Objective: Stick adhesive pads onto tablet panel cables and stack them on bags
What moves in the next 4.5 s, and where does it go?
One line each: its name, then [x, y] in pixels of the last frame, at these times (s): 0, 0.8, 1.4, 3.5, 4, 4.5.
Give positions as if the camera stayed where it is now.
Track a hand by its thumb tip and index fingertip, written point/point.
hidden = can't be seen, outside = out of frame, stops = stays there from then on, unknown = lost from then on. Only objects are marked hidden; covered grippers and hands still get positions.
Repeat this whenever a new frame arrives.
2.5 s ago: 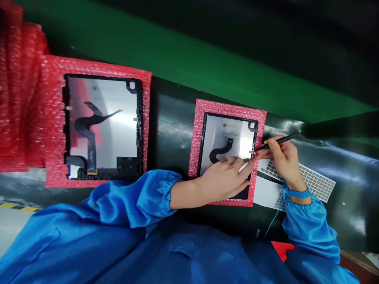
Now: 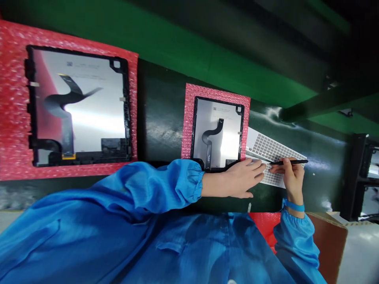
black tweezers: [288, 163] [228, 116] [216, 109] [265, 152] stops
left hand: [253, 195]/[263, 175] [228, 167]/[226, 142] [223, 164]/[221, 143] unknown
right hand: [285, 158]/[282, 161] [224, 108]/[225, 117] [211, 103]/[214, 113] [279, 178]/[276, 182] [270, 220]/[265, 220] [268, 202]/[267, 202]

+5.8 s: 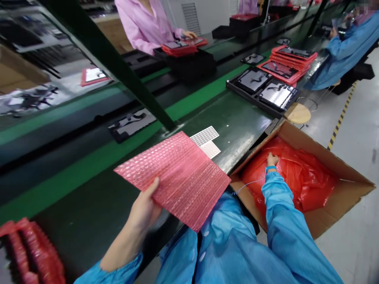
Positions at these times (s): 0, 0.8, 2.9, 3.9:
tablet panel with flex cable: [131, 125] [131, 125] [95, 136] hidden
bunch of red bubble bags: [175, 178] [158, 179] [93, 216] [93, 216]
red bubble bag: hidden [200, 206] [132, 168] hidden
left hand: [163, 177]/[168, 174] [110, 192]/[149, 171] [52, 147]/[54, 153] unknown
right hand: [271, 144]/[274, 145] [149, 195]/[143, 170] [151, 204]/[112, 195] [178, 148]/[188, 145]

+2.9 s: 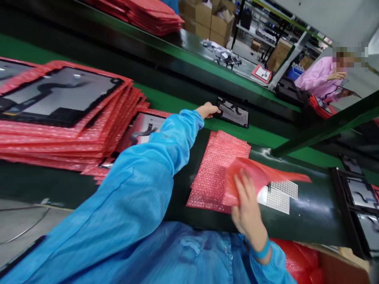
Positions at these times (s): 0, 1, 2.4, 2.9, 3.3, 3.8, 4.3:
black tweezers: hidden [268, 179] [268, 176] [268, 175] [272, 168] [256, 160] [256, 159]
tablet panel with flex cable: [233, 113] hidden [230, 165] stops
right hand: [239, 204]/[238, 178] [272, 182]/[272, 183] [260, 176]/[261, 175] [260, 174]/[260, 175] [266, 167]/[265, 169] [252, 159]/[252, 161] [251, 159]/[251, 161]

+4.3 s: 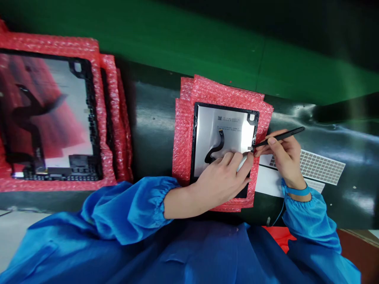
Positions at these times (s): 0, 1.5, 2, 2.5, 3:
black tweezers: [280, 137] [317, 183] [320, 181] [284, 154] [225, 122]
left hand: [247, 176]/[250, 152] [268, 211]/[276, 185] [270, 210]/[278, 186] [248, 204]/[246, 169] [232, 190]/[229, 159]
right hand: [268, 138]/[269, 137] [305, 179]/[302, 175] [311, 178]/[307, 175] [276, 152]/[274, 150] [210, 120]/[216, 123]

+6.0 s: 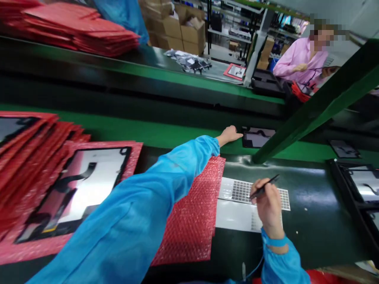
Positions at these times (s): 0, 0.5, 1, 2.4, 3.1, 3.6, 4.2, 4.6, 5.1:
black tweezers: [265, 186] [253, 182] [260, 181] [250, 181] [226, 188] [225, 188] [273, 211] [274, 210] [275, 208]
tablet panel with flex cable: [258, 137] [255, 138] [195, 149] [185, 203] stops
left hand: [243, 135]/[239, 133] [247, 134]/[240, 129] [171, 169]/[170, 154] [230, 247]/[229, 216] [210, 227]/[208, 206] [212, 227]/[208, 199] [241, 260]/[245, 225] [244, 260]/[247, 223] [247, 258]/[249, 223]
right hand: [268, 184]/[260, 189] [255, 177]/[248, 182] [257, 177]/[254, 178] [246, 177]/[245, 179] [218, 187]/[221, 190] [218, 187]/[220, 189] [266, 208]/[265, 209] [266, 207]/[267, 209] [269, 205]/[269, 209]

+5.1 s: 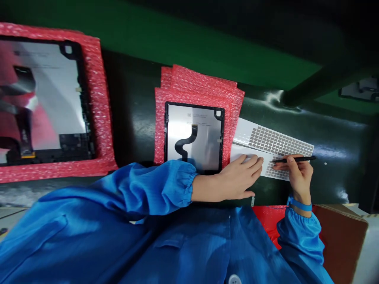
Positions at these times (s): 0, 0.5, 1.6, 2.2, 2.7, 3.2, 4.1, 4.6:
black tweezers: [294, 159] [239, 127] [193, 117] [231, 131] [255, 137] [257, 134] [250, 139] [286, 132]
tablet panel with flex cable: [194, 141] [194, 141] [194, 141] [193, 150] [158, 141] [16, 105] [30, 107] [30, 107]
red bubble bag: [195, 97] [195, 97] [195, 97] [197, 97] [170, 60] outside outside outside
tablet panel with flex cable: [361, 88] [361, 88] [361, 88] [361, 88] [361, 88] [361, 88] [312, 53] hidden
left hand: [254, 192]/[261, 168] [227, 188]/[219, 162] [200, 181]/[200, 152] [164, 141]/[167, 143] [139, 122]/[97, 74] outside [291, 29]/[283, 31] unknown
right hand: [288, 156]/[285, 159] [232, 122]/[232, 127] [177, 115]/[184, 121] [223, 127]/[224, 130] [247, 132]/[246, 130] [251, 130]/[248, 129] [244, 138]/[238, 136] [283, 126]/[275, 124]

